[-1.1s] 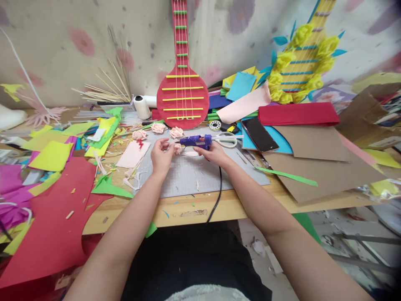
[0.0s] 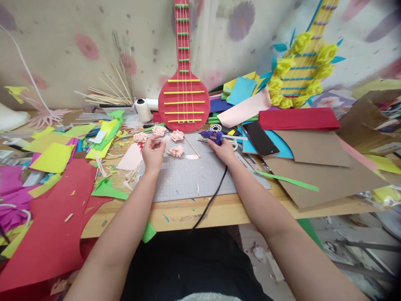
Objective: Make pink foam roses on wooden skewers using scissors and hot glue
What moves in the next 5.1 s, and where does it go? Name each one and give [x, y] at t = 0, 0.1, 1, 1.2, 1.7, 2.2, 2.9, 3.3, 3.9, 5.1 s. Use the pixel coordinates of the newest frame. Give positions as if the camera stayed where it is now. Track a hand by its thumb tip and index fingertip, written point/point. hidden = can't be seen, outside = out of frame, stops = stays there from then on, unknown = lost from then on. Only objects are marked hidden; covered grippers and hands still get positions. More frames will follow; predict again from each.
left hand: [165, 142]/[160, 137] [164, 141]/[158, 134] [171, 144]/[171, 138] [171, 147]/[172, 142] [168, 138]/[165, 134] [167, 136]/[160, 130] [174, 147]/[169, 141] [173, 150]/[167, 142] [179, 151]/[173, 142] [173, 144]/[167, 145]
right hand: [207, 140]/[212, 144] [206, 139]/[211, 142] [177, 132]/[178, 137] [172, 135]/[174, 139] [176, 140]/[179, 133] [171, 152]/[177, 132] [181, 156]/[178, 133] [179, 156]/[175, 134] [180, 157]/[173, 136] [209, 147]/[208, 150]

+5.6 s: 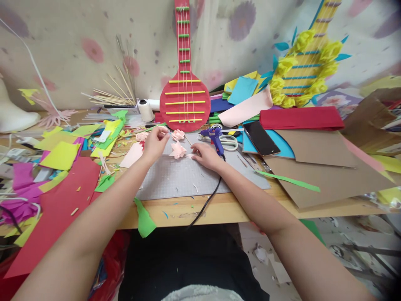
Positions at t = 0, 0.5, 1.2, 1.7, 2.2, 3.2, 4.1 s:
pink foam petal: hidden [193, 152] [197, 144] [185, 138] stops
left hand: [170, 137]/[169, 133] [179, 147]/[175, 140] [196, 147]/[196, 143] [186, 140]/[183, 137] stops
right hand: [193, 156]/[191, 150] [197, 153]/[194, 146] [198, 148]/[200, 139] [209, 141]/[214, 139] [205, 146]/[209, 152] [205, 144]/[209, 148] [204, 146]/[206, 142]

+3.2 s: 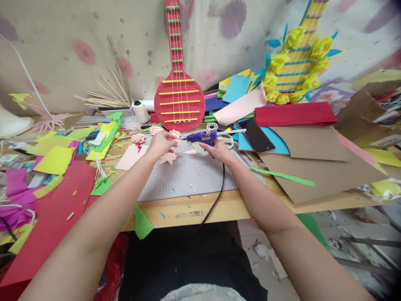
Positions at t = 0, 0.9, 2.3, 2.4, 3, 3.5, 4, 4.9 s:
blue hot glue gun: [204, 137] [203, 139] [216, 134] [217, 134] [216, 134] [216, 134] [215, 134] hidden
pink foam petal: [179, 141] [179, 142] [165, 149] [164, 149] hidden hidden hidden hidden
left hand: [180, 144]/[178, 140] [179, 144]/[176, 139] [167, 150]/[165, 149] [167, 152]/[167, 148] [165, 152]/[164, 142] [170, 155]/[165, 142] [172, 155]/[170, 145] [191, 148]/[189, 147]
right hand: [200, 144]/[205, 148] [199, 146]/[201, 142] [211, 138]/[213, 144] stops

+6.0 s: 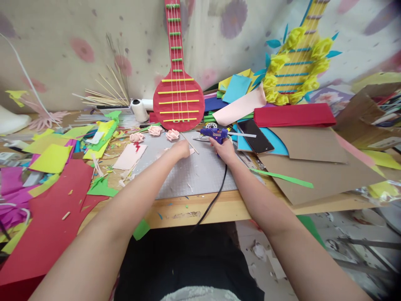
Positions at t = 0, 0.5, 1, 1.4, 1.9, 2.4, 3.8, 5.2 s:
blue hot glue gun: [216, 134] [215, 134] [215, 135] [215, 135] [215, 135] [208, 138] [219, 133] [205, 140]
pink foam petal: hidden hidden [190, 148] [190, 149] [190, 149] hidden [185, 156] [179, 146]
left hand: [191, 154]/[190, 150] [189, 153]/[188, 148] [190, 150]/[187, 144] [191, 153]/[188, 147] [188, 148]/[187, 146] [183, 148]/[181, 146] [180, 159]/[181, 149] [175, 147]/[171, 149]
right hand: [209, 138]/[212, 142] [209, 138]/[212, 144] [208, 139]/[211, 143] [208, 138]/[212, 142] [208, 138]/[211, 142] [204, 144]/[208, 150] [212, 136]/[212, 141] [201, 146]/[206, 150]

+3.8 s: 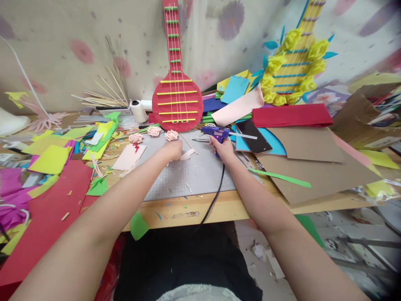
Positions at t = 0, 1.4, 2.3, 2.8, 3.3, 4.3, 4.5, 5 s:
blue hot glue gun: [217, 133] [204, 141] [203, 141] [203, 140] [203, 140] [212, 136] [210, 137] [207, 143]
pink foam petal: [184, 156] [178, 146] [179, 146] [179, 146] [180, 146] [179, 141] [178, 135] [170, 139]
left hand: [178, 159]/[180, 150] [174, 148]/[170, 149] [174, 148]/[170, 150] [175, 148]/[171, 149] [176, 148]/[172, 149] [177, 145]/[170, 145] [176, 140]/[170, 143] [173, 143]/[169, 146]
right hand: [210, 136]/[211, 142] [200, 147]/[204, 151] [199, 147]/[205, 151] [199, 147]/[206, 153] [199, 147]/[205, 151] [207, 141]/[212, 140] [204, 142]/[210, 138] [210, 160]/[218, 150]

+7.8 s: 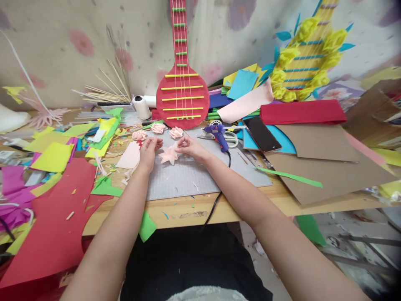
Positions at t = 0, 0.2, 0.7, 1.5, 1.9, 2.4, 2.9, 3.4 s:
left hand: [158, 137]/[160, 141] [159, 138]/[163, 142] [170, 146]/[168, 144] [175, 154]/[168, 143] [173, 152]/[165, 142] [169, 146]/[161, 138] [167, 140]/[164, 137] [174, 148]/[169, 138]
right hand: [175, 151]/[180, 145] [174, 152]/[180, 146] [173, 152]/[180, 145] [172, 152]/[178, 144] [173, 149]/[179, 141] [169, 150]/[176, 141] [174, 148]/[179, 138] [177, 149]/[177, 137]

